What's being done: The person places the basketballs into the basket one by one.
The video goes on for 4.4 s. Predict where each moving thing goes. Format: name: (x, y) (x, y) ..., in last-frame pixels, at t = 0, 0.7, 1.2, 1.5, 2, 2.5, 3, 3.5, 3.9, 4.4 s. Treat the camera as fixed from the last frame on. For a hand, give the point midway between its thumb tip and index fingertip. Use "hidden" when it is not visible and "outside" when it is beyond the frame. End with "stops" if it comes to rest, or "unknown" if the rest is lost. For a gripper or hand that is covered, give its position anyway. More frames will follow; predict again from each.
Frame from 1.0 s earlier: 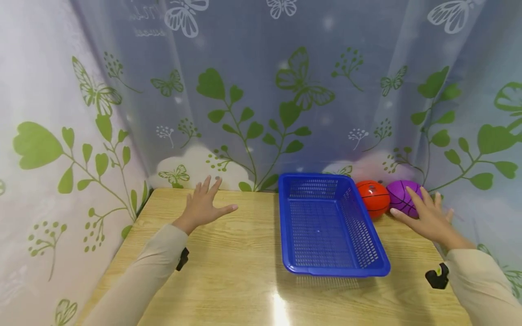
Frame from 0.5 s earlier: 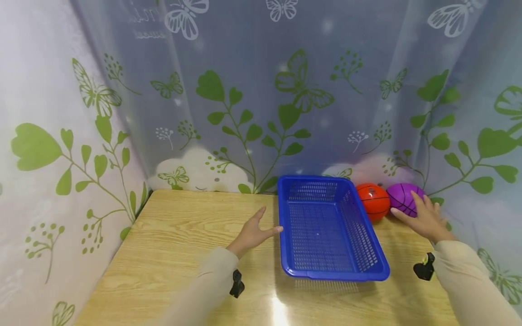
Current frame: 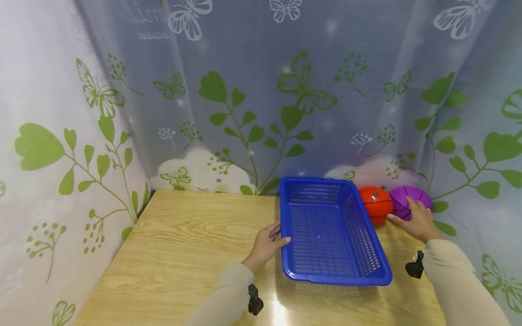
orange basketball: (375, 204) (374, 202) (375, 204) (378, 208) (390, 224) (397, 236) (402, 231) (385, 201) (349, 193) (324, 203)
right hand: (391, 203) (371, 203) (372, 213) (376, 223) (397, 238) (394, 223) (401, 219) (386, 191) (350, 184) (326, 194)

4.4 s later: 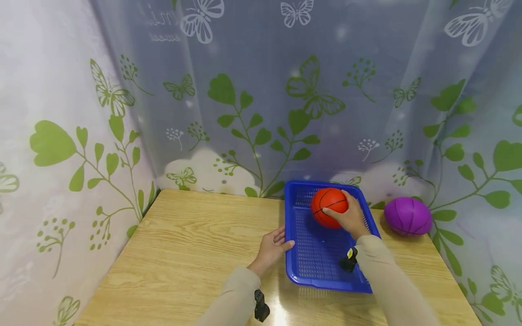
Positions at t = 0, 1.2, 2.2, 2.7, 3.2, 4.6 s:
right hand: (331, 198) (334, 199) (399, 210) (397, 214) (393, 213) (420, 244)

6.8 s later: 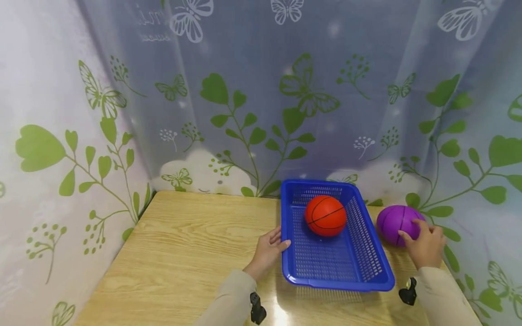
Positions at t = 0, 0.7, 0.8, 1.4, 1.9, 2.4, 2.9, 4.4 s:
purple basketball: (400, 225) (400, 230) (400, 230) (395, 237) (405, 236) (402, 224) (357, 241) (330, 255)
right hand: (400, 223) (404, 227) (405, 228) (397, 231) (406, 230) (405, 220) (363, 234) (333, 245)

